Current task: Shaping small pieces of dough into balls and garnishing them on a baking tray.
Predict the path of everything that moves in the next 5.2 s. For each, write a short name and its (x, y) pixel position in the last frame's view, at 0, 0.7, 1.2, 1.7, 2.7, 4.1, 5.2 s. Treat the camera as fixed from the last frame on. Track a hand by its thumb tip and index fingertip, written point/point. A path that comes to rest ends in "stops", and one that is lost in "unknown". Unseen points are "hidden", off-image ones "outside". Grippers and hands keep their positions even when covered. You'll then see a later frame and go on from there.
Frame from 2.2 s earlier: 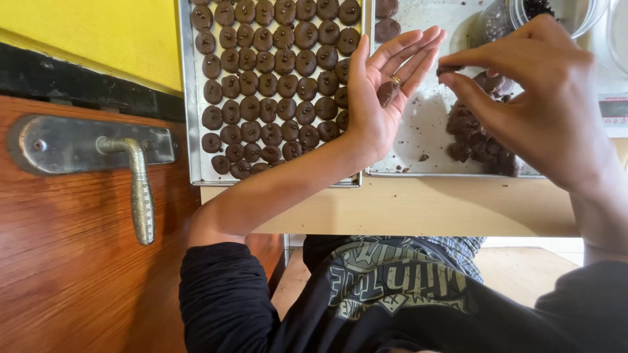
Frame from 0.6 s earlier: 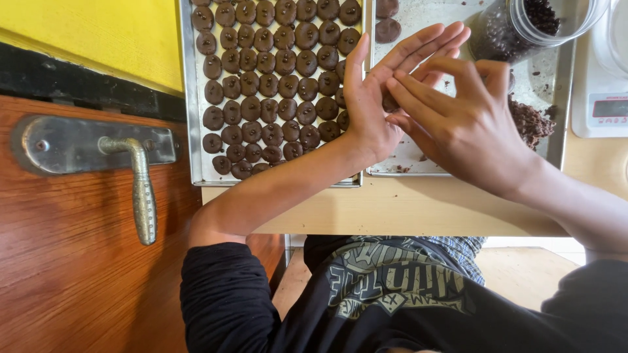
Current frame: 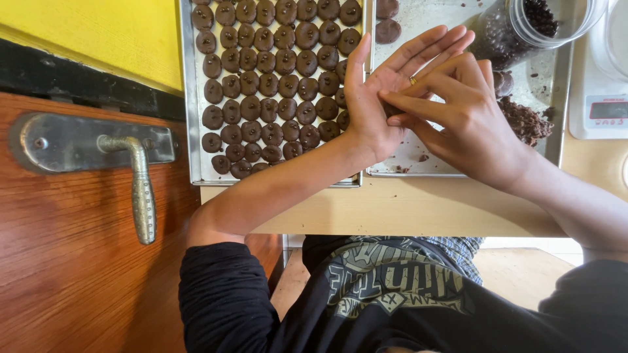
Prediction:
small chocolate dough piece: (391, 108) (398, 110) (396, 104) (401, 102) (402, 98) hidden hidden
left hand: (369, 30)/(449, 32) (357, 30)/(446, 27) (380, 29)/(463, 30) (374, 28)/(457, 31) (378, 36)/(456, 45) (364, 29)/(465, 41) (362, 29)/(464, 38)
right hand: (396, 111)/(385, 97) (406, 96)/(397, 101) (403, 107)/(402, 88) (418, 83)/(406, 90) (402, 129)/(393, 71) (415, 159)/(383, 76) (445, 168)/(392, 104)

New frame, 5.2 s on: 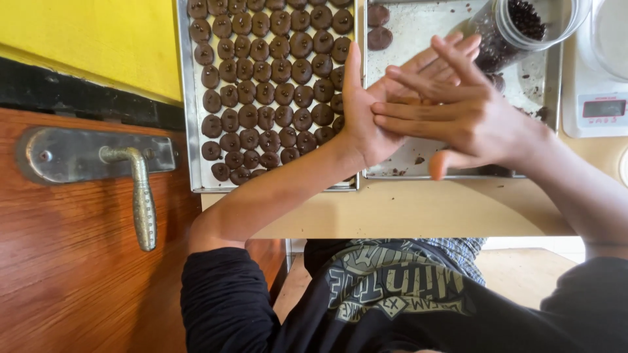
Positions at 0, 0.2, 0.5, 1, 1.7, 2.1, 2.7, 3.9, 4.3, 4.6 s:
small chocolate dough piece: hidden (397, 107) (397, 108) (399, 109) (401, 111) (394, 44) (375, 59) stops
left hand: (352, 37)/(452, 41) (356, 39)/(435, 48) (357, 40)/(455, 40) (360, 37)/(459, 41) (357, 39)/(450, 41) (440, 107)/(444, 114) (456, 115)/(453, 131) (469, 123)/(473, 151) (464, 136)/(468, 153) (459, 140)/(468, 151)
right hand: (436, 169)/(383, 108) (460, 125)/(417, 20) (383, 177)/(359, 67) (371, 177)/(347, 66) (407, 115)/(405, 98) (402, 38)/(404, 23) (381, 68)/(379, 46) (381, 94)/(375, 65) (386, 91)/(389, 61) (387, 87)/(393, 54)

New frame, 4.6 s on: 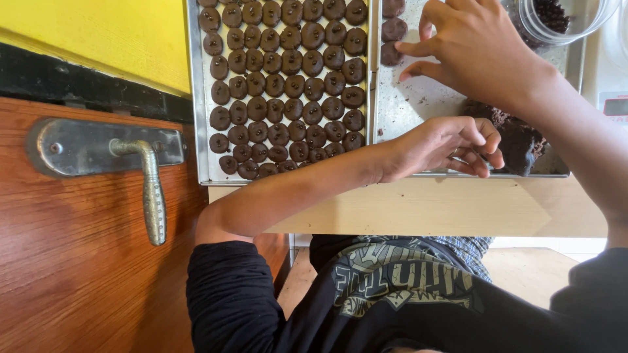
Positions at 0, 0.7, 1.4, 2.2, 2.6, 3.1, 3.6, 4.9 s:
left hand: (476, 140)/(485, 151) (428, 98)/(441, 94) (429, 87)/(438, 89) (414, 76)/(424, 80) (402, 71)/(413, 72) (411, 51)/(462, 52) (378, 48)/(438, 39) (380, 46)/(443, 43)
right hand: (400, 83)/(407, 49) (476, 96)/(482, 106) (500, 99)/(505, 121) (498, 98)/(474, 106) (476, 122)/(472, 112) (430, 112)/(416, 94) (479, 74)/(481, 67) (474, 130)/(463, 121)

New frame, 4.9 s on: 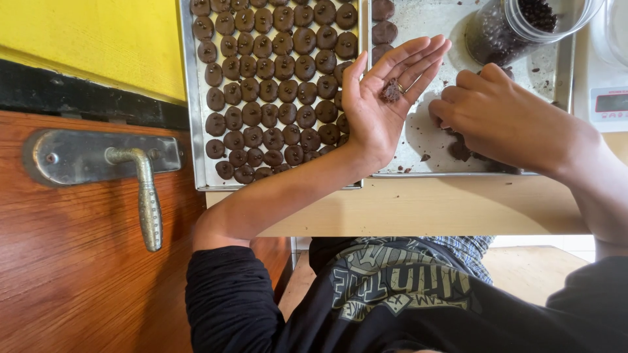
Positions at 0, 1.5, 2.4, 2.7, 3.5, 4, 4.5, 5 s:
small chocolate dough piece: (391, 91) (397, 95) (401, 104) (405, 105) (408, 103) (392, 109) hidden hidden
left hand: (367, 50)/(429, 45) (376, 50)/(440, 41) (372, 46)/(445, 42) (371, 45)/(449, 39) (368, 44)/(445, 34) (363, 39)/(450, 29) (355, 31)/(451, 26) (352, 30)/(459, 29)
right hand: (466, 130)/(454, 121) (408, 78)/(407, 76) (403, 103)/(395, 92) (400, 106)/(402, 93) (398, 99)/(403, 94) (392, 109)/(387, 95) (404, 130)/(387, 83) (425, 163)/(396, 111)

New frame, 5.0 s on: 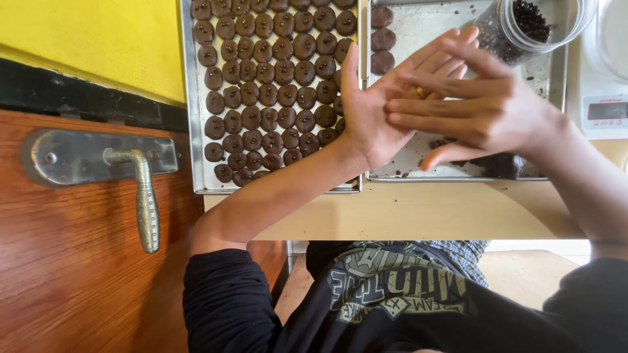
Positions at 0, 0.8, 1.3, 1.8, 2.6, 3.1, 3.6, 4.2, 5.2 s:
small chocolate dough piece: hidden (424, 94) hidden hidden (410, 105) (412, 108) (414, 110) (430, 50) (375, 83)
left hand: (353, 37)/(456, 39) (405, 55)/(457, 45) (398, 51)/(456, 38) (406, 55)/(458, 45) (403, 68)/(415, 79) (380, 69)/(459, 59) (368, 49)/(442, 46) (428, 92)/(440, 98) (469, 168)/(478, 189)
right hand: (423, 167)/(395, 116) (439, 151)/(408, 82) (443, 196)/(387, 111) (449, 166)/(411, 85) (445, 145)/(414, 40) (386, 197)/(363, 93) (421, 102)/(414, 77) (439, 49)/(443, 33) (384, 93)/(381, 82)

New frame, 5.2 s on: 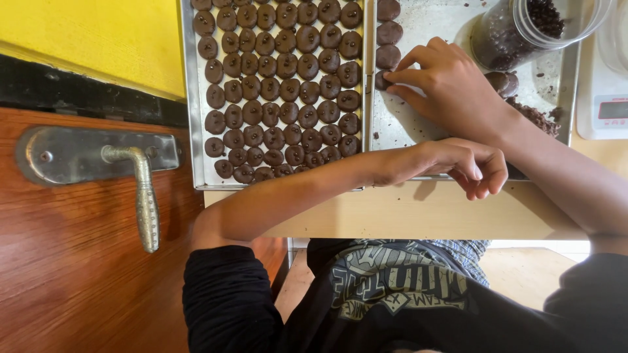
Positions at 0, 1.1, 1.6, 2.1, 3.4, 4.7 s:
left hand: (481, 172)/(489, 193) (467, 177)/(485, 194) (458, 160)/(484, 161) (398, 76)/(415, 74) (389, 51)/(451, 47) (365, 45)/(439, 48)
right hand: (392, 89)/(389, 77) (487, 117)/(495, 119) (496, 108)/(491, 114) (491, 116)/(474, 107) (449, 67)/(441, 67) (455, 148)/(452, 160)

